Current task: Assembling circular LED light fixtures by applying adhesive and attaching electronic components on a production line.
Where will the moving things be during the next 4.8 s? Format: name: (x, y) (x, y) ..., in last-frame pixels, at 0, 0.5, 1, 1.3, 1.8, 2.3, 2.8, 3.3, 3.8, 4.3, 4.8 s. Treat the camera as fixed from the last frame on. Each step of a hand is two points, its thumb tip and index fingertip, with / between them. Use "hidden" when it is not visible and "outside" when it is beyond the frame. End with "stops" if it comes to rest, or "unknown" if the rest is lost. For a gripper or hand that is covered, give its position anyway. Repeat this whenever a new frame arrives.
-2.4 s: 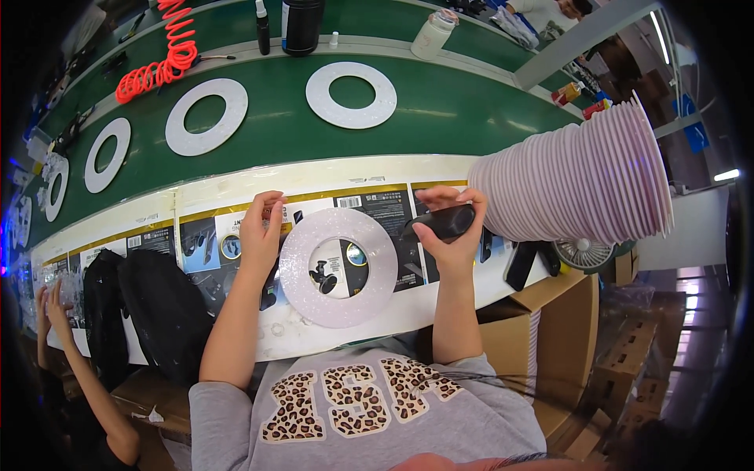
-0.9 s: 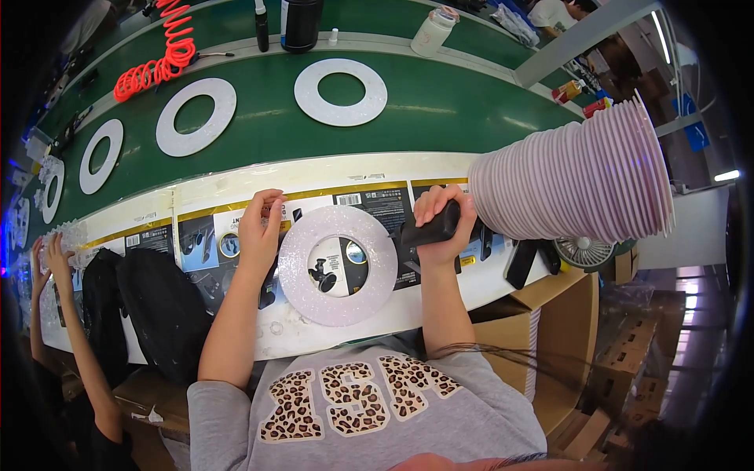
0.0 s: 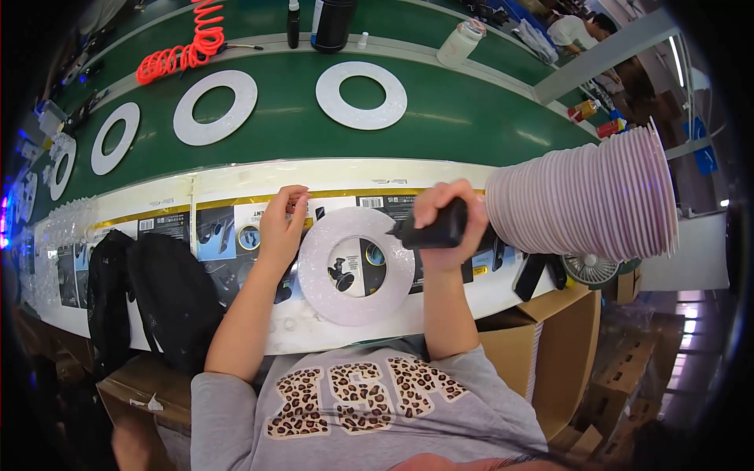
black glue bottle: (434, 228) (384, 212) (382, 212) (377, 213) (365, 214) (368, 211) (357, 192) (357, 192) (376, 185) (374, 185) (364, 211)
right hand: (480, 196)/(442, 206) (418, 170)/(390, 196) (415, 170)/(387, 196) (410, 170)/(381, 196) (391, 172)/(363, 196) (397, 165)/(370, 192) (385, 146)/(361, 174) (383, 145)/(360, 174) (410, 139)/(384, 165) (404, 139)/(381, 166) (412, 159)/(377, 187)

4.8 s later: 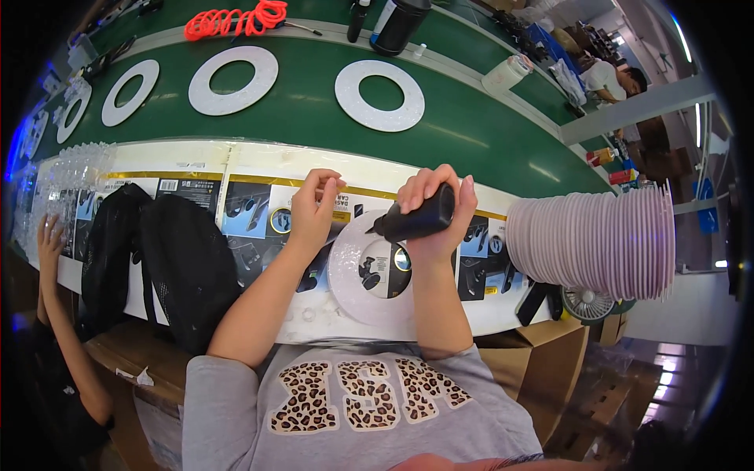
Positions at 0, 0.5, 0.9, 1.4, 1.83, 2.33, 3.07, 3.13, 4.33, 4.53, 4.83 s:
black glue bottle: (417, 217) (384, 233) (377, 231) (378, 241) (367, 245) (370, 246) hidden hidden hidden (390, 252) (413, 237)
left hand: (334, 182)/(339, 178) (329, 176)/(334, 173) (331, 175)/(334, 172) (332, 175)/(335, 172) (332, 177)/(336, 174) (332, 176)/(337, 173) (332, 177)/(336, 174) (332, 177)/(337, 174) (331, 177)/(335, 174) (324, 176)/(330, 171) (356, 310)/(364, 295)
right hand: (471, 179)/(434, 198) (430, 190)/(400, 218) (418, 189)/(392, 216) (421, 198)/(393, 226) (401, 202)/(377, 232) (408, 202)/(383, 231) unknown

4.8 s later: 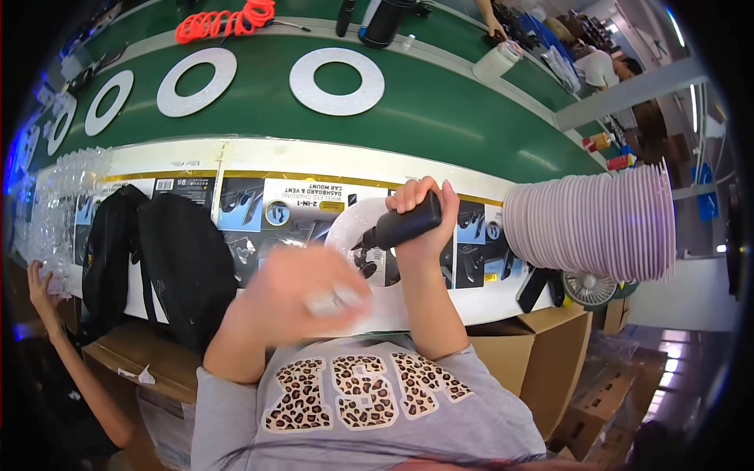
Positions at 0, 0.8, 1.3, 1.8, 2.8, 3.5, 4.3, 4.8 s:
black glue bottle: (406, 223) (527, 241) (478, 262) (464, 266) (477, 264) (475, 261) (472, 231) (477, 231)
white plastic ring: (381, 257) (470, 122) (464, 115) stops
left hand: (348, 296)/(356, 281) (431, 160)/(464, 141) (358, 176)/(360, 156) (302, 161)/(304, 152) unknown
right hand: (450, 183)/(424, 203) (547, 245)/(540, 226) (474, 269)/(485, 245) (451, 272)/(470, 249) (468, 268)/(484, 249) (467, 262)/(482, 247) (464, 231)/(478, 218) (467, 232)/(483, 218)

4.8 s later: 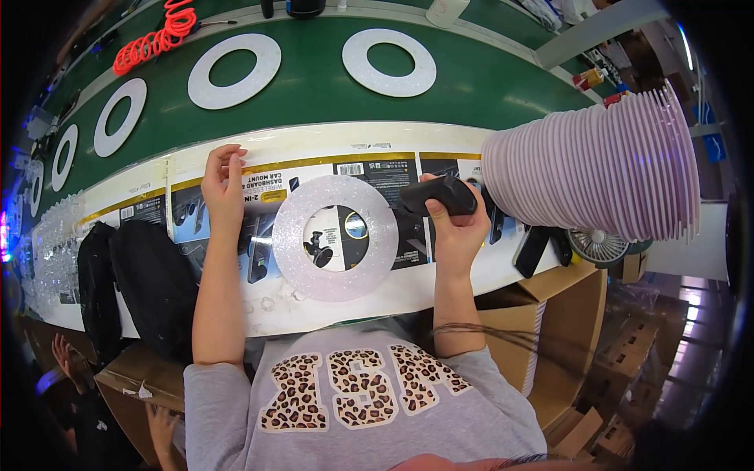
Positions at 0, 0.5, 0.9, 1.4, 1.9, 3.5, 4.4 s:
black glue bottle: (438, 197) (413, 196) (414, 193) (386, 174) (387, 175) (373, 149) (372, 147)
right hand: (424, 200)/(445, 179) (398, 200)/(416, 177) (399, 199)/(417, 174) (370, 180)/(388, 156) (372, 178)/(388, 156) (357, 151)/(374, 131) (358, 148)/(375, 128)

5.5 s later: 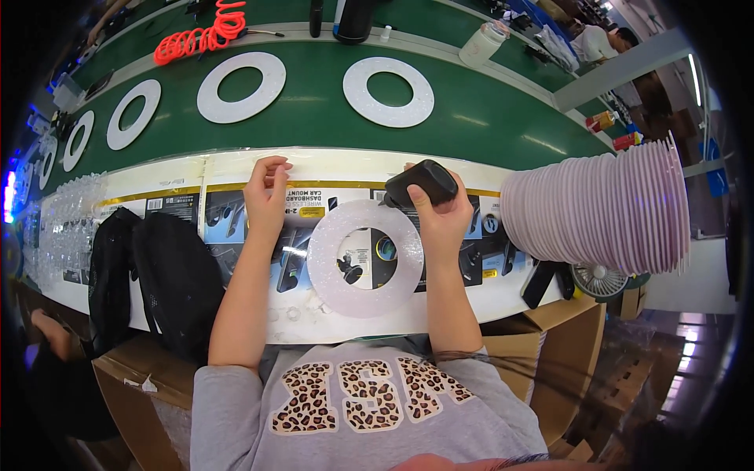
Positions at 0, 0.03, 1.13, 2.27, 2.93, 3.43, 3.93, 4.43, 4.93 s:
black glue bottle: (421, 185) (417, 186) hidden (357, 201) (346, 196) (360, 187) (359, 185) (392, 175) (445, 179)

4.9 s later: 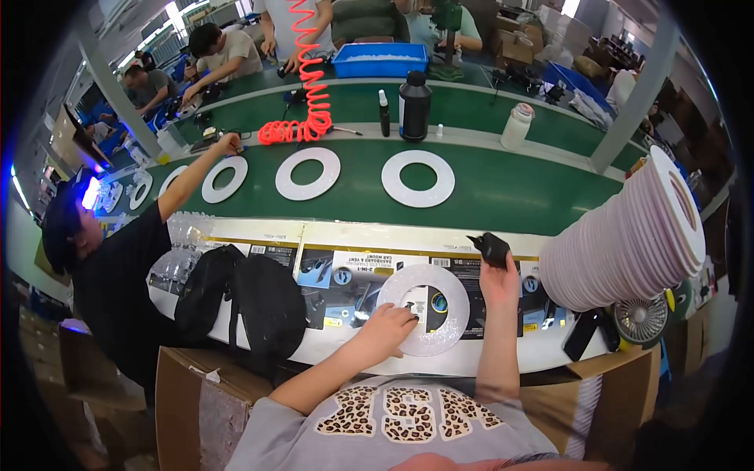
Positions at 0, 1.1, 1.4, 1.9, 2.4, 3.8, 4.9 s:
black glue bottle: (491, 248) (522, 297) (528, 300) (530, 298) (537, 306) (427, 241) (428, 243)
white plastic ring: (423, 309) (503, 175) stops
small bunch of white plastic rings: (677, 210) (677, 202) (670, 201) (670, 188) (509, 170) (421, 295) (421, 295)
left hand: (400, 353)/(415, 321) (677, 233)/(694, 180) (672, 275)/(690, 231) (674, 252)/(685, 209) (513, 246)/(533, 194) (417, 260)/(418, 228) (417, 256)/(414, 234)
right hand: (510, 251)/(499, 242) (537, 304)/(527, 295) (541, 307)/(532, 300) (545, 305)/(535, 296) (553, 313)/(544, 304) (414, 254)/(427, 230) (415, 255)/(428, 235)

